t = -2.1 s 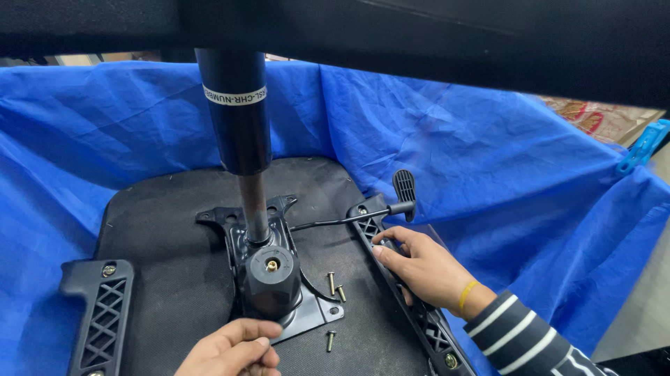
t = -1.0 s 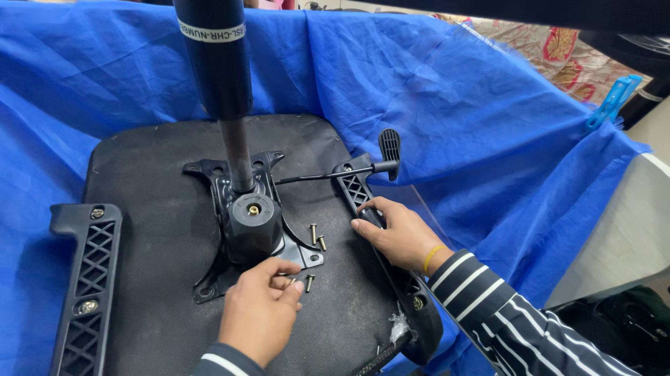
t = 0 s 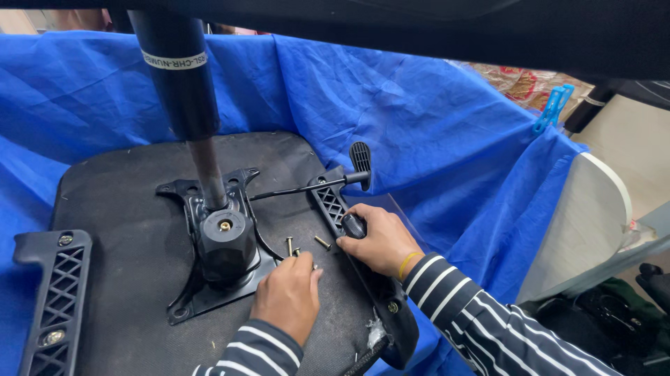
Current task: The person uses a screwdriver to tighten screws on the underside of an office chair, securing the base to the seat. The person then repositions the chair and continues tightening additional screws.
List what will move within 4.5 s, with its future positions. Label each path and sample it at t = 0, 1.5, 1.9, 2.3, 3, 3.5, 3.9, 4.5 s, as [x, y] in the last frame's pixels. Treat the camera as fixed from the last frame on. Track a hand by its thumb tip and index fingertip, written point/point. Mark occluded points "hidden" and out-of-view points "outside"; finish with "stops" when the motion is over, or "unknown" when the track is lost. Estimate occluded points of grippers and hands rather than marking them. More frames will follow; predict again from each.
chair base with gas cylinder and mounting plate: [203, 154] [203, 154] [203, 154] [203, 154] [182, 166] [163, 147] [142, 151] [199, 165]
black-handled screwdriver: [355, 226] [379, 219] [379, 242] [325, 288] hidden hidden [317, 290] [317, 290]
left hand: [321, 274]/[309, 267] [329, 325]/[311, 278] [301, 332]/[288, 282] [270, 341]/[259, 296] [180, 348]/[159, 302] [149, 316]/[111, 270] [55, 263]/[81, 256] [134, 279]/[154, 281]
right hand: [340, 242]/[348, 219] [404, 151]/[409, 154] [429, 245]/[448, 243] [339, 322]/[345, 298] [176, 171]/[187, 152] [113, 108]/[158, 134] [101, 115]/[160, 149] [132, 166]/[180, 179]

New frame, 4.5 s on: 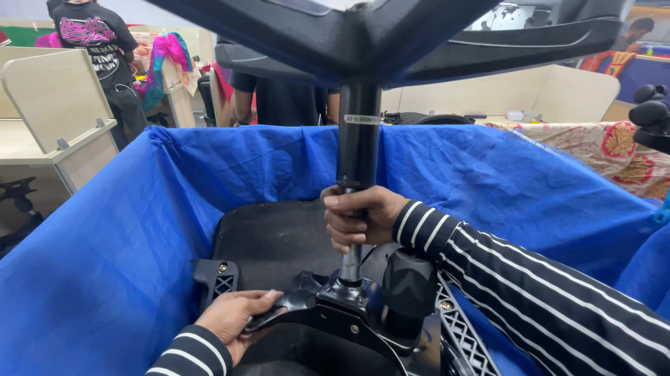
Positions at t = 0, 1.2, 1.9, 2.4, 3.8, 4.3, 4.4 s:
chair base with gas cylinder and mounting plate: [354, 206] [347, 204] [337, 207] [349, 203] [351, 201] [345, 195] [344, 195]
left hand: [271, 292]/[281, 297] [291, 329]/[291, 320] [344, 333]/[334, 343] [299, 330]/[289, 321] [306, 336]/[288, 316] [304, 343]/[292, 309] [306, 352]/[289, 301]
right hand: [329, 199]/[351, 211] [308, 182]/[332, 185] [301, 191]/[319, 173] [326, 196]/[338, 184] [325, 189]/[337, 183] stops

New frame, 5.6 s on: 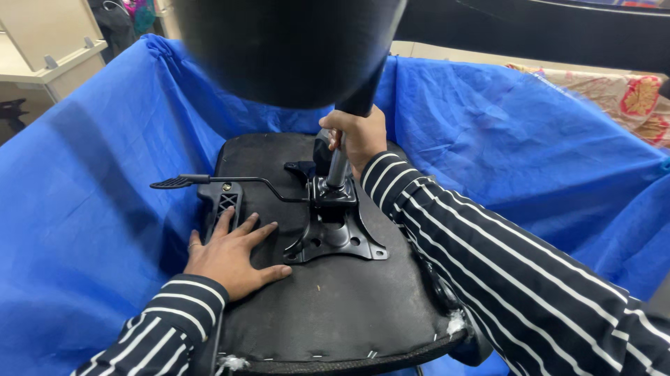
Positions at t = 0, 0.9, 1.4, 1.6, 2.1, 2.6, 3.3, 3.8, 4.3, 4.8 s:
left hand: [290, 270]/[271, 224] [290, 268]/[272, 222] [293, 268]/[274, 222] [292, 268]/[274, 223] [292, 266]/[273, 223] [290, 266]/[274, 223] [291, 267]/[274, 227] [290, 268]/[281, 234] [289, 265]/[287, 245] [288, 264]/[287, 245]
right hand: [324, 120]/[335, 120] [323, 118]/[336, 113] [326, 119]/[339, 115] [326, 120]/[339, 116] [363, 211]/[371, 181] [366, 259]/[370, 221] stops

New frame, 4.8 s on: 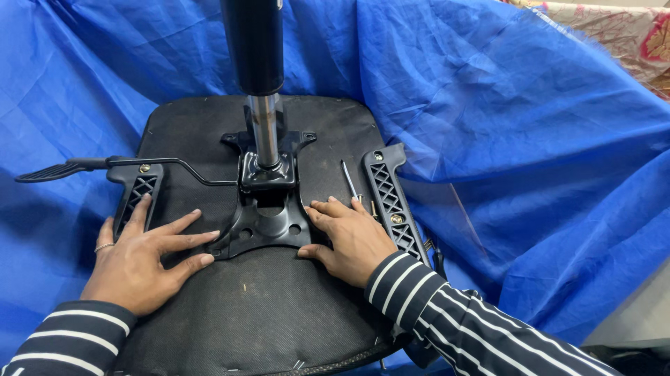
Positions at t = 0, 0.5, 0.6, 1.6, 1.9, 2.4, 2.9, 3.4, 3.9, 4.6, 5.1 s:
right hand: [300, 254]/[309, 207] [308, 255]/[315, 223] [310, 256]/[315, 224] [313, 255]/[315, 225] stops

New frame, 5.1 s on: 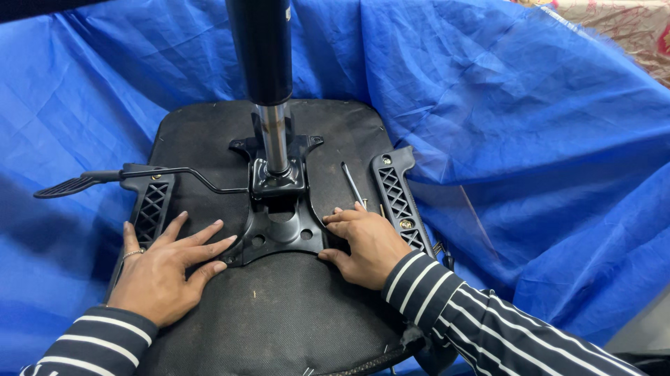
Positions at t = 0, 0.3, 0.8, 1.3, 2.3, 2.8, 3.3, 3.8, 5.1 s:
left hand: [221, 268]/[234, 238] [224, 266]/[238, 228] [286, 219]/[251, 198] [288, 222]/[254, 197] [286, 220]/[252, 192] [243, 253]/[237, 219] [233, 287]/[222, 233] [236, 285]/[213, 236] [208, 251]/[195, 237]
right hand: [324, 258]/[328, 231] [323, 257]/[328, 229] [323, 254]/[328, 226] [324, 256]/[327, 227] [324, 252]/[325, 222] [379, 227]/[355, 218] [426, 232]/[422, 220] [406, 234]/[405, 222] [384, 223]/[380, 211]

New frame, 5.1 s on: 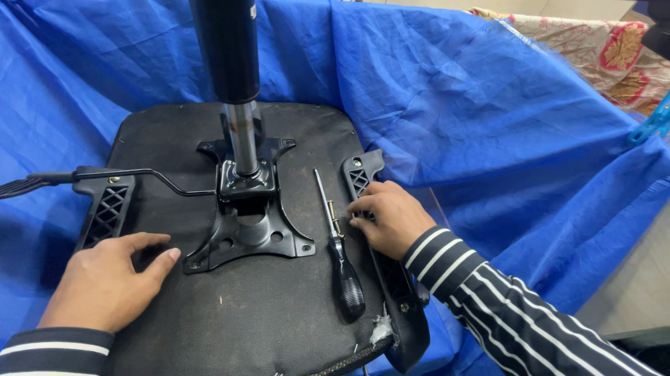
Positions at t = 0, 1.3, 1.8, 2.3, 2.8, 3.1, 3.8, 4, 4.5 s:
left hand: [172, 259]/[159, 245] [168, 262]/[166, 227] stops
right hand: [354, 224]/[350, 212] [306, 246]/[309, 242] [298, 248]/[308, 243] [295, 249]/[308, 242] [297, 256]/[311, 239] [296, 256]/[310, 246] [289, 262]/[319, 245] [288, 254]/[328, 252] [290, 254]/[309, 245]

